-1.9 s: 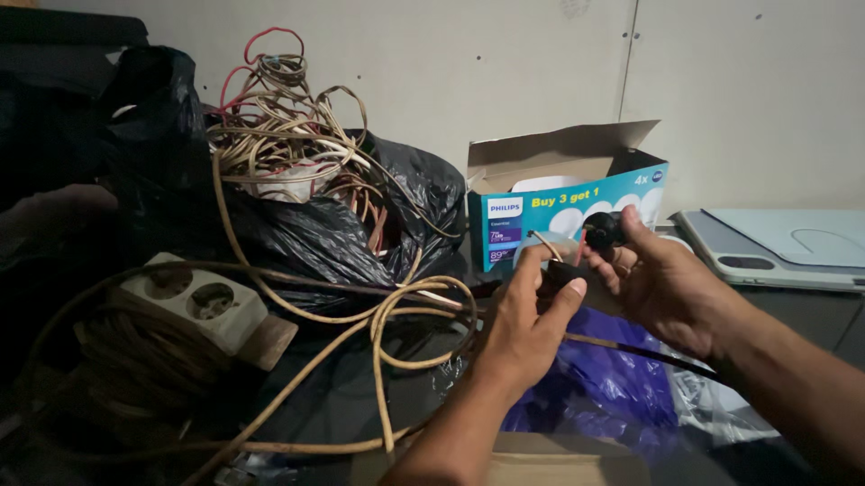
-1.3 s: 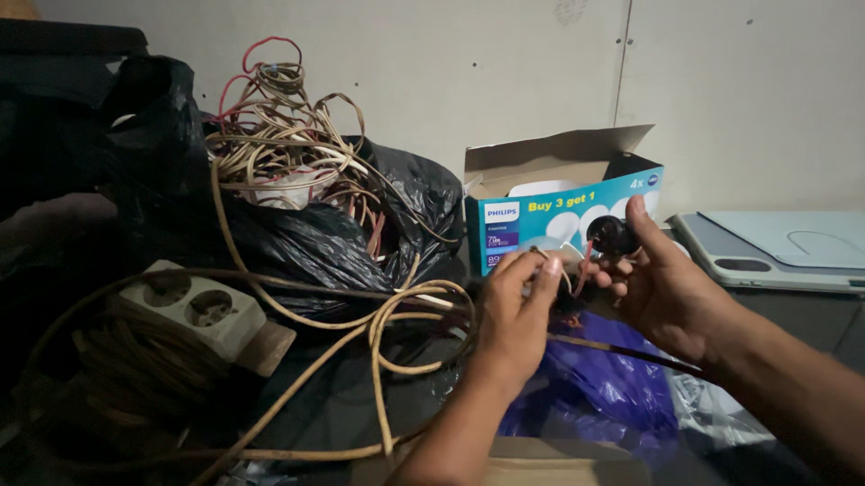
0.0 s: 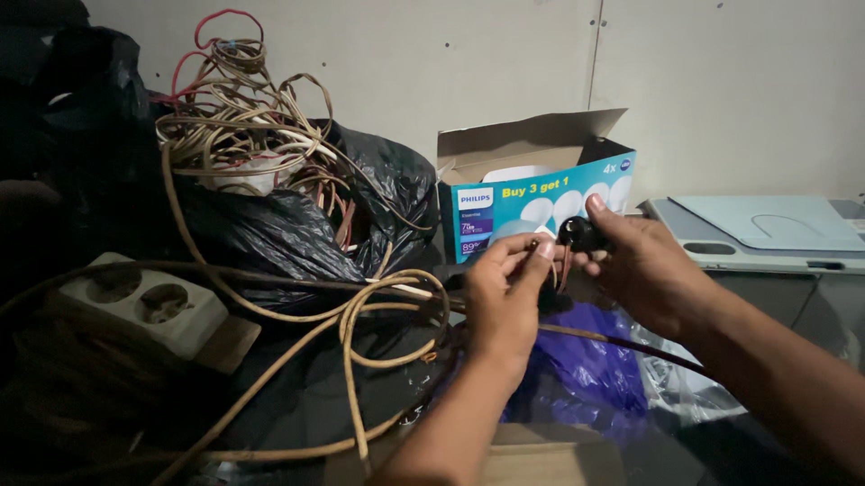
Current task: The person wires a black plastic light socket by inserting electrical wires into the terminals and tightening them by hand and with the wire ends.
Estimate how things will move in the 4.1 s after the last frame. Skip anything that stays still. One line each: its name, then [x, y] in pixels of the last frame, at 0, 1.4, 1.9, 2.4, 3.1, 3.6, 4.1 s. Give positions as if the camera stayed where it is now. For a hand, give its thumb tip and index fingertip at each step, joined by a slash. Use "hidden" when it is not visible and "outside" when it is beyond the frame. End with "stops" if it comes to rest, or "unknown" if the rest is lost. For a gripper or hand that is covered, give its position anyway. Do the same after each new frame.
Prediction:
black light socket body: [581, 235] [565, 229] [556, 240] [558, 249] [534, 249] [518, 263] [534, 274]
brown cable with thin wire ends: [562, 267] [561, 264] [557, 279] [562, 284] [548, 273] [539, 287] [550, 288]
left hand: [548, 247]/[551, 241] [548, 243]/[550, 228] [549, 254]/[543, 224] [550, 258]/[549, 232] [530, 246]/[525, 233] [506, 244]/[527, 240] [518, 234]/[537, 258]
right hand: [595, 202]/[577, 231] [589, 215]/[570, 239] [571, 220]/[571, 257] [567, 224]/[558, 252] [554, 261]/[551, 255] [540, 273]/[544, 260] [540, 262]/[548, 261]

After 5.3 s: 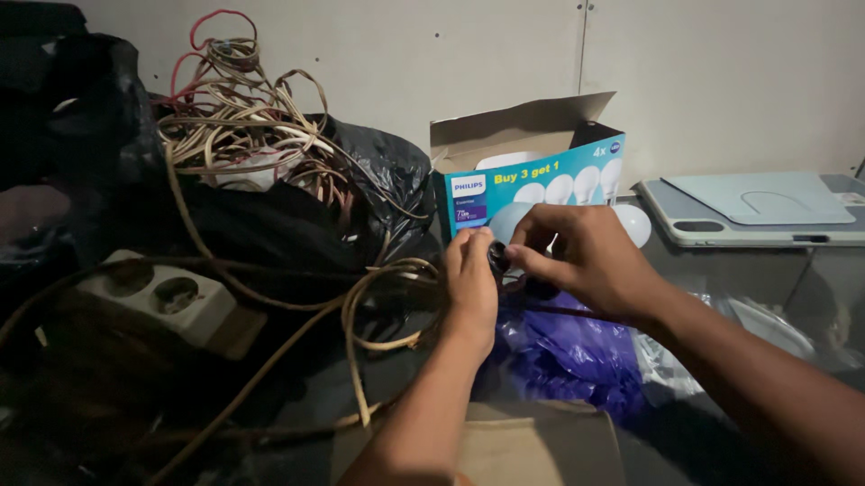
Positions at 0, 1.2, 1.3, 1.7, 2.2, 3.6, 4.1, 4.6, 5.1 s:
black light socket body: [497, 257] [495, 253] [497, 256] [495, 256] [497, 255] [493, 235] [491, 227] [502, 219] [514, 215]
brown cable with thin wire ends: [520, 270] [515, 272] [511, 272] [511, 272] [519, 269] [526, 258] [525, 261] [527, 260] [532, 253]
left hand: [481, 232]/[498, 242] [500, 225]/[506, 242] [485, 222]/[505, 236] [477, 218]/[496, 241] [481, 221]/[496, 236] [505, 202]/[493, 236] [515, 212]/[497, 224] [526, 215]/[506, 208] [527, 232]/[521, 189]
right hand: [513, 254]/[520, 248] [516, 262]/[516, 252] [514, 265]/[516, 251] [510, 258]/[515, 250] [513, 251]/[517, 242] [521, 250]/[527, 242] [521, 254]/[527, 240] [528, 241]/[536, 233] [538, 229]/[539, 239]

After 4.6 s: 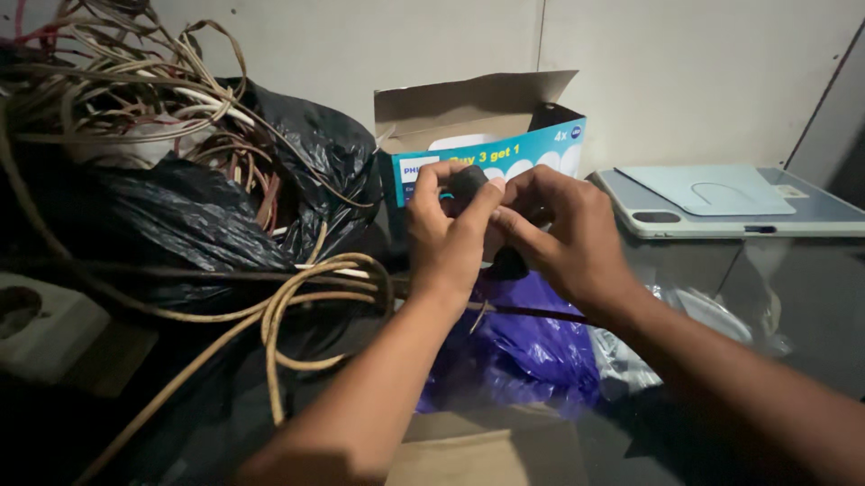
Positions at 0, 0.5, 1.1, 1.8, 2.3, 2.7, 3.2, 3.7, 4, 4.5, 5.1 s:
black light socket body: [468, 188] [481, 183] [482, 185] [481, 194] [482, 201] [478, 204] [473, 200] [477, 203] [477, 207] [475, 206] [470, 210]
left hand: [496, 182]/[472, 176] [496, 202]/[490, 153] [483, 192]/[484, 157] [491, 197]/[499, 176] [498, 199]/[497, 212] [518, 203]/[496, 216] [445, 152]/[487, 205] [536, 210]/[495, 218] [536, 210]/[491, 222] [532, 202]/[493, 221] [504, 177]/[505, 202]
right hand: [497, 212]/[506, 203] [509, 198]/[508, 211] [503, 203]/[513, 195] [507, 195]/[512, 203] [506, 195]/[514, 200] [504, 198]/[507, 198] [506, 188]/[506, 196] [499, 201]/[506, 202] [497, 202]/[507, 204] [495, 201]/[501, 202] [503, 213]/[506, 207]

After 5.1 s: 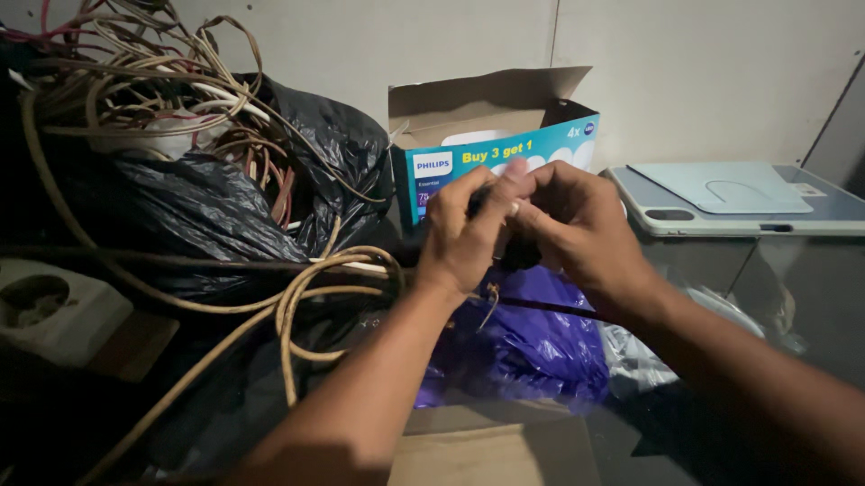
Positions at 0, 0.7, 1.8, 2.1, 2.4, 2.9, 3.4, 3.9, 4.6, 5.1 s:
black light socket body: [484, 204] [485, 201] [492, 185] [490, 188] [493, 193] [494, 199] [492, 198] stops
left hand: [518, 170]/[518, 197] [479, 158]/[468, 178] [504, 173]/[502, 188] [502, 175]/[503, 185] [480, 163]/[489, 187] [486, 172]/[496, 196] [487, 166]/[491, 181] [471, 163]/[491, 166] [483, 170]/[497, 170] [472, 173]/[491, 176]
right hand: [516, 207]/[519, 202] [508, 209]/[512, 201] [518, 200]/[525, 204] [511, 205]/[518, 208] [513, 202]/[520, 204] [511, 200]/[520, 207] [514, 196]/[512, 205] [516, 186]/[512, 198] [509, 205]/[518, 202] [519, 185]/[528, 193]

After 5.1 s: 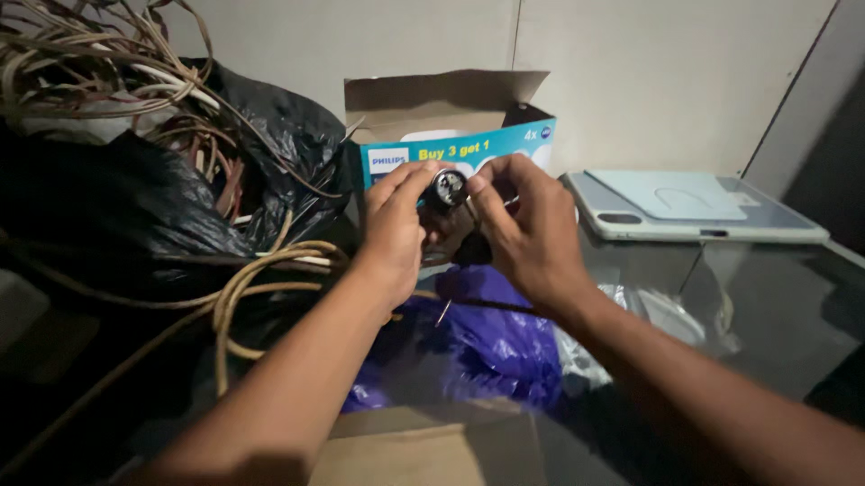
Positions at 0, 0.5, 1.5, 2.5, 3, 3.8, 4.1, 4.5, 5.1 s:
black light socket body: [446, 189] [445, 193] [445, 199] [442, 206] [447, 211] [436, 192] [429, 201] [420, 202] [431, 222]
brown cable with thin wire ends: [472, 212] [472, 221] [468, 224] [463, 233] [464, 231] [456, 218] [463, 225] [468, 207] [462, 218]
left hand: [428, 169]/[448, 172] [430, 170]/[446, 185] [433, 174]/[445, 194] [438, 174]/[460, 191] [444, 176]/[464, 190] [420, 165]/[436, 181] [420, 165]/[430, 186] [457, 191]/[459, 186] [451, 193]/[460, 191]
right hand: [474, 181]/[484, 190] [468, 190]/[477, 192] [469, 200]/[475, 197] [459, 204]/[459, 198] [461, 206]/[458, 197] [456, 213]/[459, 205] [462, 208]/[465, 209] [476, 190]/[472, 187] [470, 199]/[462, 191]

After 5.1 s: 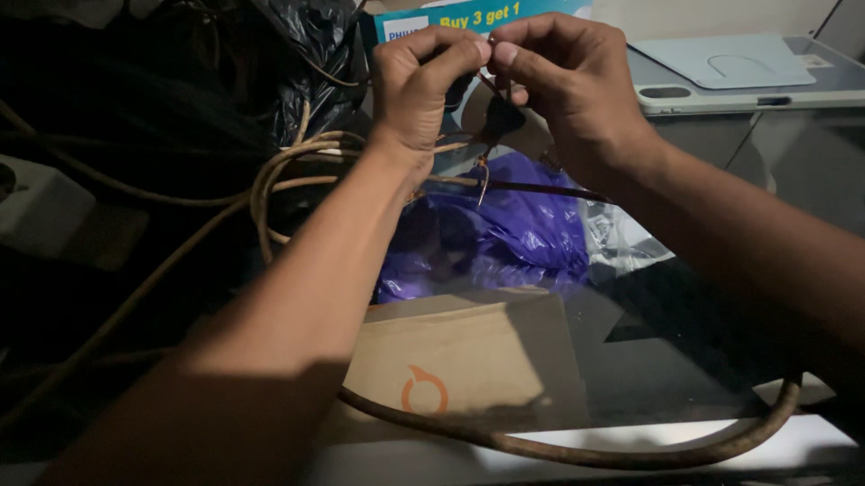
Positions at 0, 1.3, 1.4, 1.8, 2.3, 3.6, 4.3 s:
black light socket body: [457, 89] [457, 70] [458, 71] [462, 72] [456, 78] [457, 102] [459, 101]
white LED light bulb: hidden hidden hidden hidden hidden [576, 80] [534, 133]
left hand: [480, 50]/[489, 49] [495, 43]/[495, 40] [494, 44]/[493, 40] [491, 49]/[492, 44] [499, 61]/[493, 47] [466, 36]/[462, 38] [479, 53]/[478, 55]
right hand: [503, 54]/[493, 46] [504, 47]/[495, 69] [508, 50]/[497, 64] [501, 48]/[500, 70] [503, 52]/[509, 66] [562, 119]/[601, 48] [533, 112]/[511, 88]

